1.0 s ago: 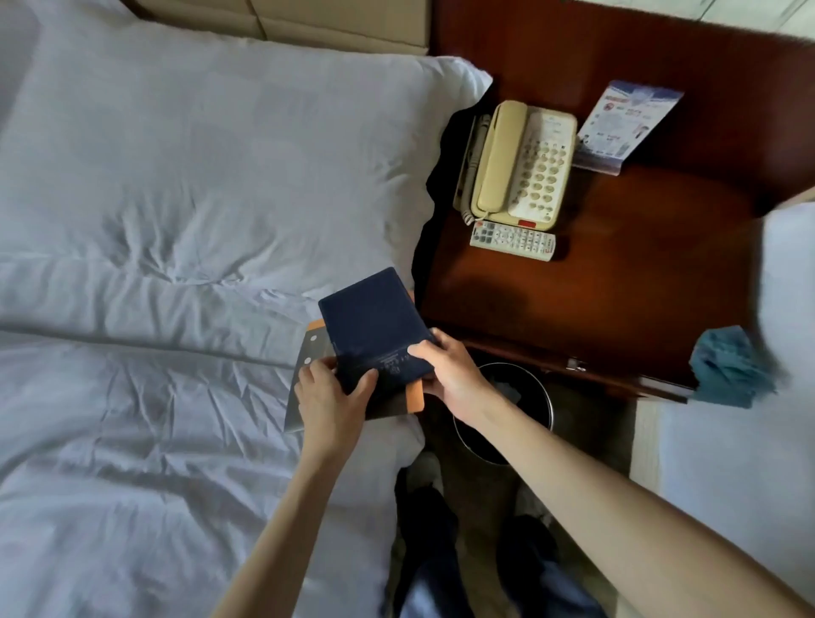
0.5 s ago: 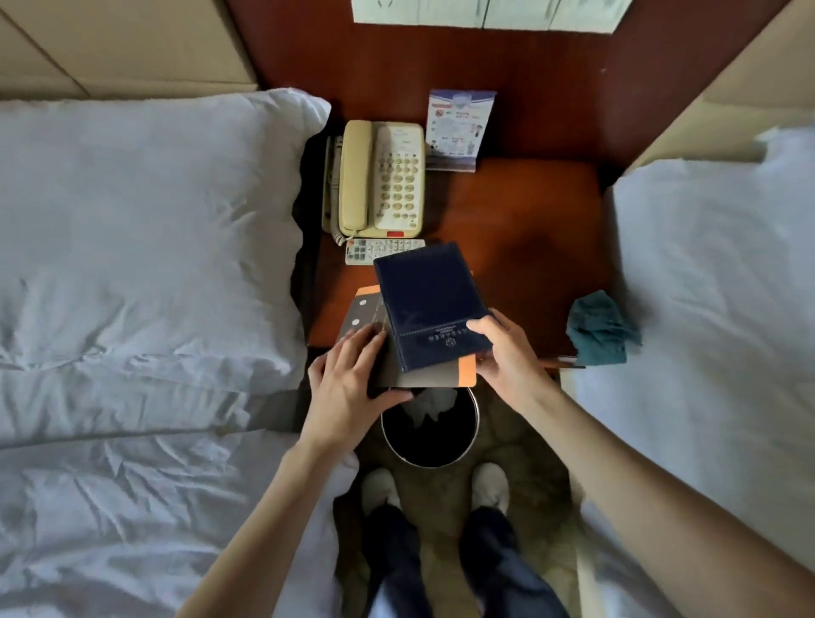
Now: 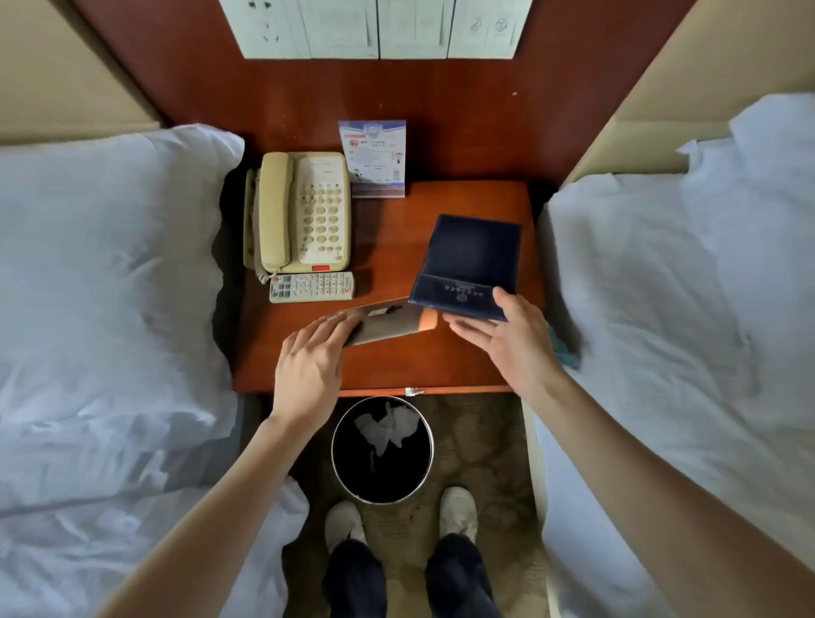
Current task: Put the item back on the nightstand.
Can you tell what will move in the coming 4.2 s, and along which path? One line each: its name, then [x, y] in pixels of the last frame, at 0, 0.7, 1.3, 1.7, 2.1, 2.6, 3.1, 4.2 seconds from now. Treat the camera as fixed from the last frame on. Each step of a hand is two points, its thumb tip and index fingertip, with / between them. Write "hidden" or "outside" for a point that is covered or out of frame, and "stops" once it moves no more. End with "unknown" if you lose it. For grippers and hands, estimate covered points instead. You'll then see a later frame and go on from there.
dark blue booklet: [469, 265] [545, 226] [553, 230] [550, 229] [528, 228] [484, 221] [466, 228] [467, 206]
gray and orange notebook with bow design: [382, 321] [471, 215] [501, 196] [507, 199] [530, 171] stops
left hand: [335, 346]/[353, 315] [416, 243]/[415, 236] [452, 212]/[442, 209] [451, 219]/[438, 206] [478, 208]/[479, 172] [403, 196]/[424, 212] [399, 234]/[393, 216] [441, 241]/[429, 233]
right hand: [490, 290]/[477, 288] [561, 245]/[551, 242] [560, 251]/[558, 247] [556, 254]/[556, 246] [549, 250]/[546, 250] [535, 233]/[524, 203] [512, 243]/[507, 231] [489, 240]/[496, 216]

